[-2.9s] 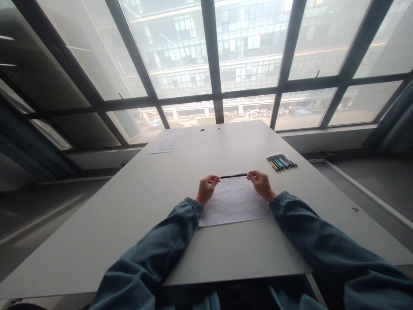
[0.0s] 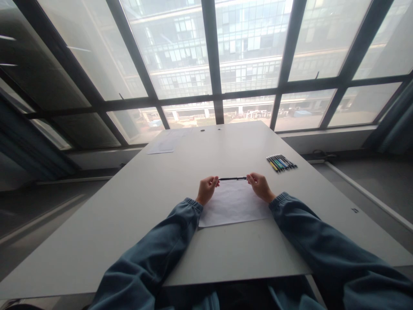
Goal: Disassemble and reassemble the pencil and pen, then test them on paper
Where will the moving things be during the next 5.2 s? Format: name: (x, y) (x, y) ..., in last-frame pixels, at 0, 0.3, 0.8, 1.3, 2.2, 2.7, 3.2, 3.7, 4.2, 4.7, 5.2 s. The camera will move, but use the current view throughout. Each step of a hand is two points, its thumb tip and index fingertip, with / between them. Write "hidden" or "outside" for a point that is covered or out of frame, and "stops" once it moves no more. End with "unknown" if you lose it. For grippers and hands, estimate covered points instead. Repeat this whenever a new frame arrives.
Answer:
left hand: (218, 177)/(219, 185) (218, 177)/(219, 185) (218, 177)/(219, 186) (218, 177)/(219, 187) (217, 176)/(218, 187) (217, 177)/(217, 188) (217, 177)/(217, 189) (218, 177)/(216, 190) (217, 177)/(216, 192) (217, 178)/(215, 192) (219, 178)/(220, 183)

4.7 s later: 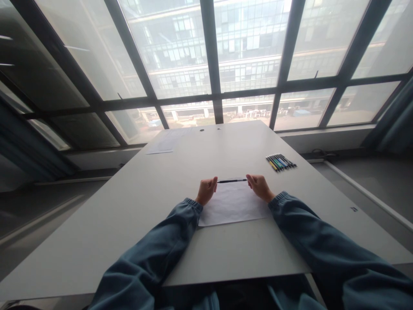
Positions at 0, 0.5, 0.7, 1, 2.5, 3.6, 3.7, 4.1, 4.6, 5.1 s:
left hand: (217, 177)/(215, 192) (219, 177)/(219, 182) (219, 178)/(219, 180) (219, 178)/(218, 179) (217, 177)/(218, 186) (218, 179)/(216, 189) (218, 179)/(215, 188) (219, 179)/(218, 188) (223, 183)/(221, 186) (222, 183)/(218, 190)
right hand: (247, 175)/(251, 187) (245, 175)/(248, 184) (245, 174)/(247, 182) (243, 177)/(242, 177) (242, 177)/(243, 182) (241, 178)/(242, 182) (241, 179)/(241, 182) (242, 176)/(242, 181) (243, 176)/(244, 181) (242, 178)/(240, 180)

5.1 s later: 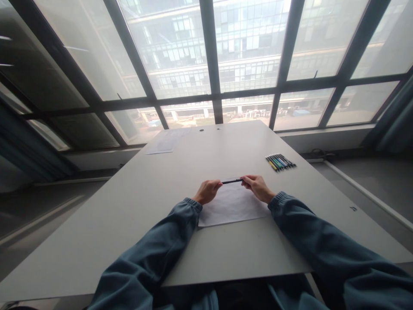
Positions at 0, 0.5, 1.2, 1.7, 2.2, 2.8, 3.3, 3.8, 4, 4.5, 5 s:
left hand: (222, 183)/(218, 190) (220, 179)/(223, 183) (220, 179)/(220, 179) (220, 178)/(220, 183) (221, 180)/(221, 176) (221, 179)/(221, 179) (220, 179)/(220, 182) (220, 178)/(220, 173) (223, 180)/(221, 175) (221, 179)/(221, 180) (220, 179)/(220, 183)

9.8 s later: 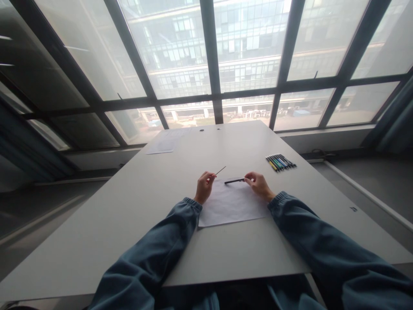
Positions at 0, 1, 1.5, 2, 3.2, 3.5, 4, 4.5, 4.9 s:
thin pen ink refill: (218, 172) (231, 182) (232, 187) stops
left hand: (215, 175)/(217, 178) (225, 187)/(226, 189) (224, 188)/(224, 189) (223, 189)/(224, 189) (221, 183)/(221, 184) (220, 182)/(221, 185) (221, 184)/(223, 185) (223, 188)/(224, 188) (222, 188)/(224, 189)
right hand: (245, 179)/(244, 179) (237, 187)/(237, 189) (242, 187)/(240, 189) (248, 186)/(242, 187) (249, 177)/(244, 175) (249, 178)/(244, 176) (243, 183)/(240, 184) (241, 186)/(240, 189) (241, 187)/(240, 189)

